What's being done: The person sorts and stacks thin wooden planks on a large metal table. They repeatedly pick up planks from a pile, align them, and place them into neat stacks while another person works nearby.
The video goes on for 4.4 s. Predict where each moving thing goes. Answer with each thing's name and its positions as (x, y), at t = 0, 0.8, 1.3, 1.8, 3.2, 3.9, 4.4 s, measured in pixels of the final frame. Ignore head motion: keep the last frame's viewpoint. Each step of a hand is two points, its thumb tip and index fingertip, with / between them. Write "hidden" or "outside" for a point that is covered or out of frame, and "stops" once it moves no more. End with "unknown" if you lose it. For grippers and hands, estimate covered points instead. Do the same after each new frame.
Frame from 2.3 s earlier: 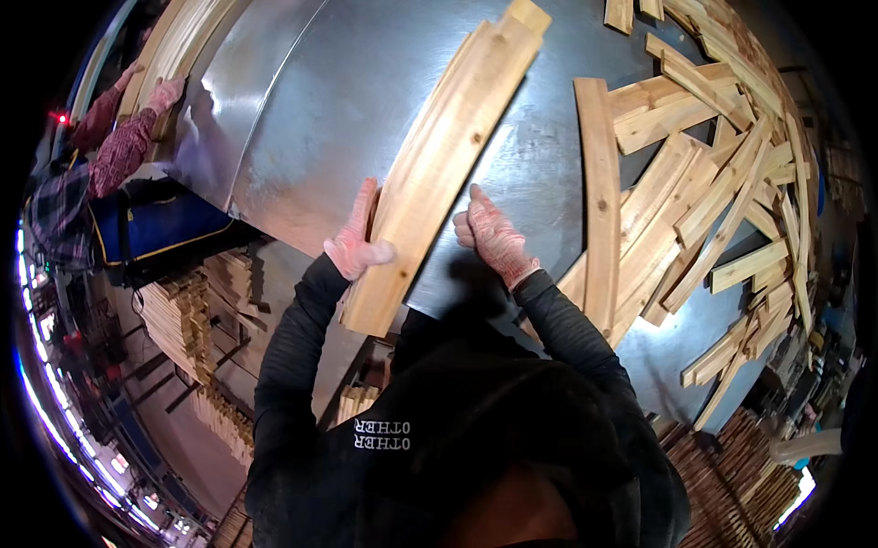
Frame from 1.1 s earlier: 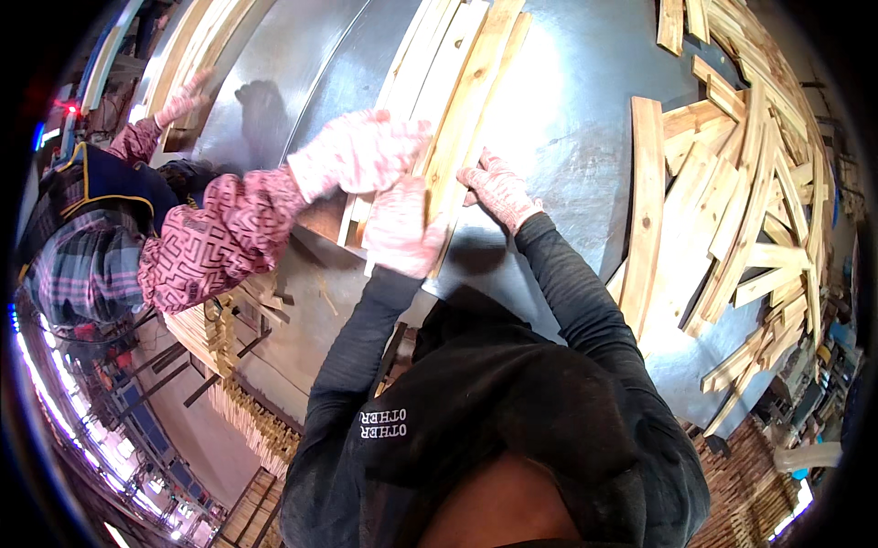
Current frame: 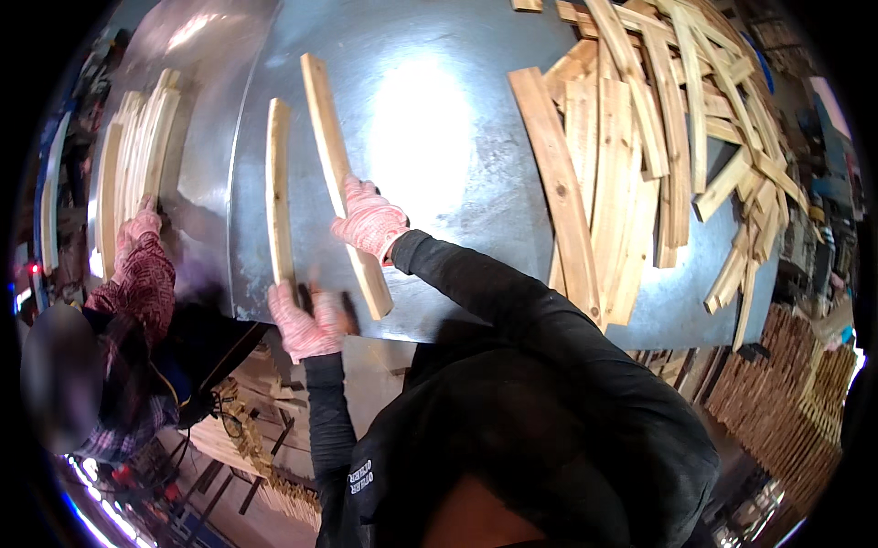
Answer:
curved wooden plank: (340, 185) (355, 195) (355, 195) hidden hidden hidden hidden
curved wooden plank: (279, 205) (221, 152) hidden hidden hidden hidden hidden
bundle of curved wooden planks: (562, 192) (517, 195) (535, 203) (497, 195) (447, 235) (440, 228) (454, 199)
curved wooden plank: hidden hidden hidden (715, 211) (715, 211) (715, 211) (604, 165)
left hand: (320, 292)/(278, 283) (525, 258)/(524, 245) (493, 247)/(487, 232) (505, 259)/(471, 227) (437, 256)/(400, 243) (454, 265)/(379, 247) (461, 262)/(385, 242)
right hand: (332, 223)/(353, 179) (551, 194)/(581, 168) (571, 208)/(587, 200) (499, 180)/(498, 172) (477, 236)/(487, 219) (552, 170)/(577, 142) (485, 200)/(481, 186)

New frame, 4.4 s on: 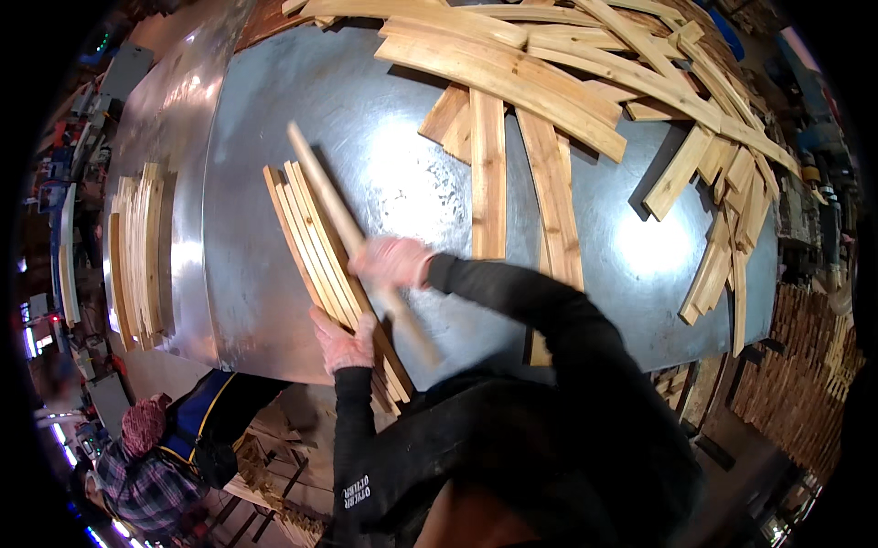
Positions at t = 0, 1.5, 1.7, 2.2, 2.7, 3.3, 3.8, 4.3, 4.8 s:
bundle of curved wooden planks: (329, 274) (194, 269) (194, 269) (194, 269) (194, 269) (194, 269) hidden hidden hidden
bundle of curved wooden planks: hidden (450, 132) (396, 203) (413, 258) (401, 253) (359, 286) (318, 295) (333, 305) (357, 329)
curved wooden plank: hidden hidden hidden hidden hidden (342, 131) (284, 154) (317, 158) (352, 193)
left hand: (378, 318)/(313, 308) (446, 332)/(425, 311) (468, 276)/(476, 262) (449, 283)/(450, 287) (440, 281)/(440, 271) (373, 325)/(411, 291) (368, 332)/(365, 317) (350, 317)/(356, 306) (378, 340)/(388, 329)
right hand: (373, 264)/(372, 250) (535, 187)/(548, 145) (499, 271)/(507, 222) (526, 246)/(534, 238) (479, 309)/(491, 254) (430, 329)/(411, 290) (350, 147)/(327, 124) (362, 197)/(327, 154) (392, 157)/(370, 130)

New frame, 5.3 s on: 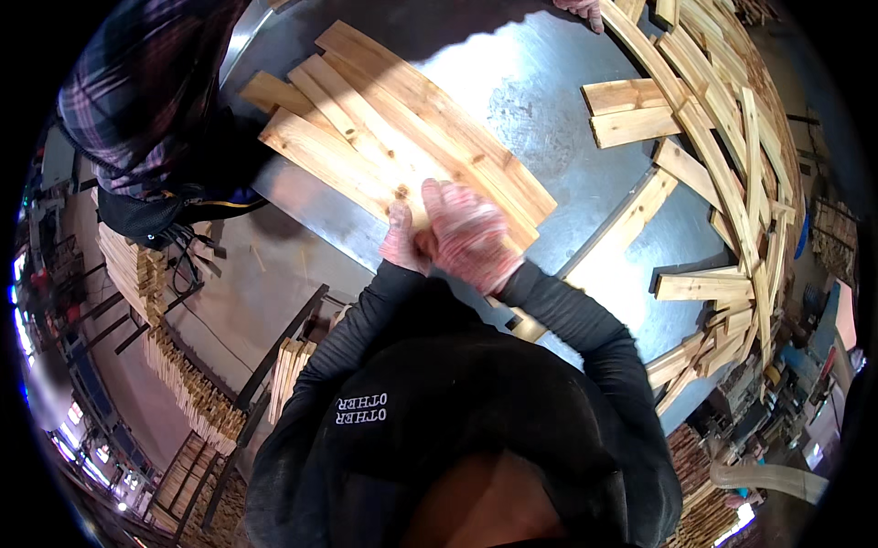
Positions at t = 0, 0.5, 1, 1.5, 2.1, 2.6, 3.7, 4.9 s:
bundle of curved wooden planks: (377, 164) (385, 244) (415, 242) (415, 183) (497, 156) (473, 123) (388, 41) outside
pair of curved wooden planks: (450, 126) (442, 153) (460, 160) (468, 141) hidden hidden hidden hidden
curved wooden plank: (384, 189) (394, 240) (410, 234) (400, 178) hidden hidden hidden hidden
bundle of curved wooden planks: hidden hidden hidden hidden hidden hidden (671, 148) (495, 120)
left hand: (400, 206)/(424, 194) (396, 230)/(401, 202) (419, 223)/(418, 212) (420, 170)/(408, 167) (481, 195)/(400, 148) (437, 191)/(366, 143) (309, 168)/(270, 127) (511, 257)/(511, 250)
right hand: (430, 226)/(438, 186) (504, 248)/(520, 183) (500, 256)/(530, 196) (515, 227)/(525, 204) (454, 264)/(474, 218) (434, 272)/(442, 227) (638, 205)/(657, 155) (656, 67)/(664, 50)

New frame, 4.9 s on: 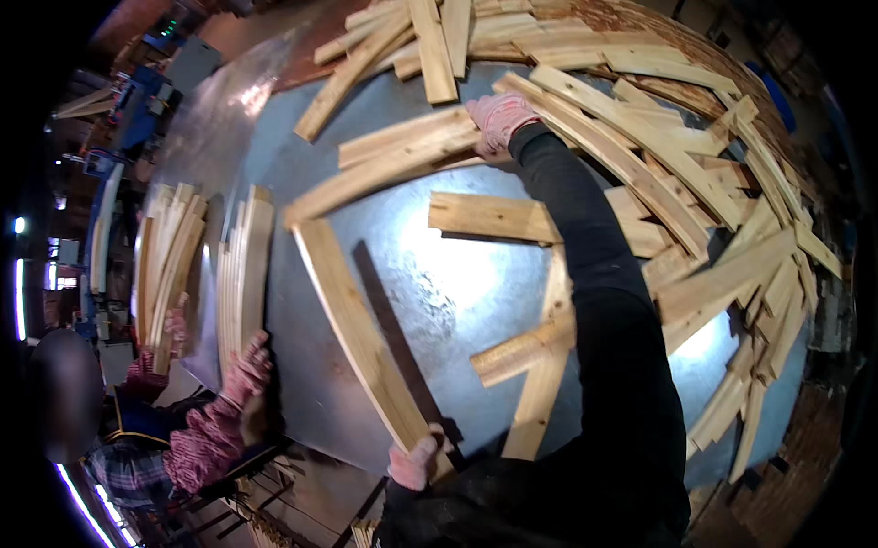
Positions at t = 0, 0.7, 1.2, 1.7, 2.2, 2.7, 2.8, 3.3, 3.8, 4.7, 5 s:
bundle of curved wooden planks: (364, 336) (419, 344) (382, 359) (456, 353) (454, 370) (457, 358) (459, 363) (460, 362) (452, 361) (451, 354) (414, 362)
pair of curved wooden planks: hidden (574, 298) (522, 284) (466, 357) hidden hidden hidden hidden hidden hidden hidden
curved wooden plank: hidden hidden (706, 220) (706, 220) (706, 220) (641, 216) (612, 226) hidden hidden hidden hidden
knotty wooden plank: (545, 356) (545, 356) (545, 356) (545, 356) (545, 356) (545, 356) (545, 356) (545, 356) (545, 356) (485, 367) (447, 370)
left hand: (429, 439)/(438, 428) (456, 414)/(466, 393) (418, 445)/(410, 426) (434, 433)/(418, 410) (450, 442)/(434, 416) (477, 456)/(425, 431) (478, 457)/(427, 434) (491, 454)/(425, 427) (466, 454)/(404, 424) (472, 458)/(409, 429) (474, 453)/(399, 431)
right hand: (482, 142)/(478, 113) (593, 328)/(580, 285) (551, 314)/(550, 246) (446, 354)/(469, 328) (486, 380)/(494, 364) (635, 221)/(633, 173) (637, 226)/(635, 188) (493, 407)/(504, 381) (609, 289)/(630, 268) (479, 365)/(498, 337) (427, 373)/(423, 351)

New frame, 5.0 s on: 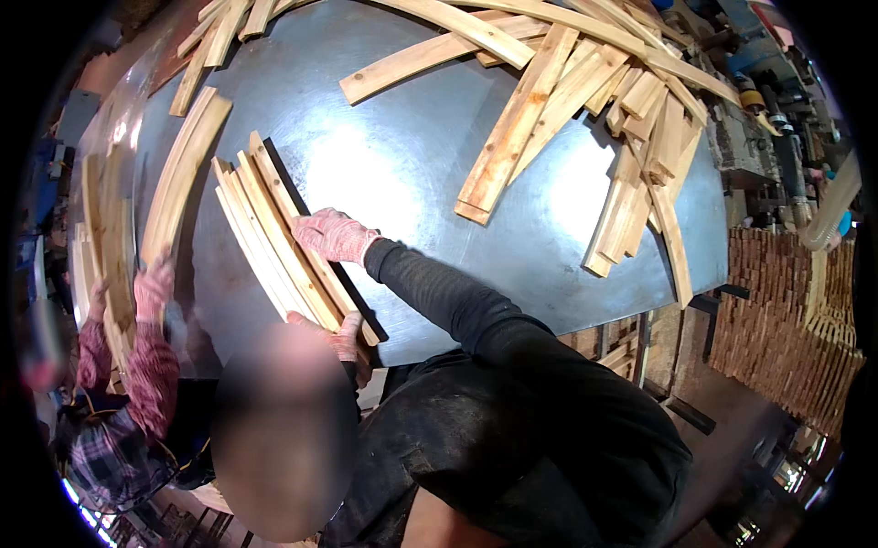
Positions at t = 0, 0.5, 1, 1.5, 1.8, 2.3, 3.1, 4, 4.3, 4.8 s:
bundle of curved wooden planks: (288, 247) (270, 255) (274, 278) stops
bundle of curved wooden planks: (519, 121) (525, 119) (460, 251) (439, 238) (413, 244) (389, 222) (359, 220) (383, 185) (393, 199) (312, 198)
curved wooden plank: hidden hidden (458, 49) (458, 49) (451, 12) (391, 221) hidden hidden hidden hidden
curved wooden plank: hidden hidden (391, 46) (391, 46) (391, 46) (391, 46) (387, 223) hidden hidden hidden
curved wooden plank: hidden hidden hidden hidden hidden hidden (420, 62) (420, 62) (402, 92) (438, 72)
left hand: (360, 314)/(289, 314) (341, 340)/(280, 328) (454, 268)/(456, 251) (457, 247)/(453, 240) (442, 263)/(426, 255) (416, 228)/(412, 227) (432, 251)/(429, 237) (390, 212)/(396, 208) (407, 223)/(394, 216) (346, 220)/(309, 228)
right hand: (298, 248)/(295, 236) (489, 177)/(540, 147) (507, 300)/(474, 289) (470, 227)/(488, 176) (467, 73)/(477, 45) (413, 170)/(420, 121) (298, 124)/(318, 78) (445, 238)/(426, 187) (432, 97)/(419, 62) (451, 86)/(456, 93)

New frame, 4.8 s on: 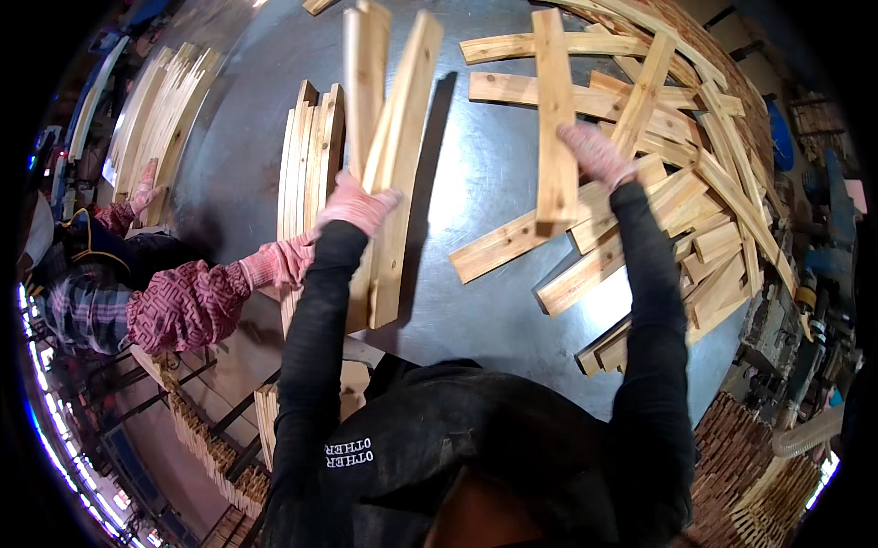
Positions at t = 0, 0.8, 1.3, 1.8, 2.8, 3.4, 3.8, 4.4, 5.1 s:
bundle of curved wooden planks: (381, 164) (342, 182) (317, 207) (317, 207) (317, 207) (317, 207) (317, 207) hidden hidden
bundle of curved wooden planks: hidden (623, 120) (485, 179) (294, 161) (445, 212) (471, 215) (483, 214) (446, 212) (375, 182)
curved wooden plank: hidden (535, 224) (535, 224) (513, 90) (442, 213) hidden hidden hidden hidden
curved wooden plank: hidden hidden hidden hidden (572, 176) (484, 215) (500, 211) hidden hidden
curved wooden plank: hidden (625, 247) (625, 247) (625, 247) (625, 247) (605, 248) (584, 226) (463, 228) hidden
curved wooden plank: hidden hidden hidden hidden hidden (728, 195) (728, 195) (728, 195) (587, 149)
left hand: (399, 199)/(362, 186) (334, 276)/(295, 237) (467, 249)/(464, 220) (339, 262)/(321, 232) (436, 260)/(433, 256) (471, 263)/(460, 253) (489, 257)/(481, 247) (406, 238)/(421, 236) (389, 272)/(338, 236)
right hand: (559, 137)/(559, 144) (615, 141)/(631, 96) (501, 211)/(499, 178) (560, 144)/(558, 102) (596, 95)/(520, 47) (595, 216)/(649, 216) (556, 232)/(607, 224) (443, 246)/(475, 208) (575, 166)/(591, 123)

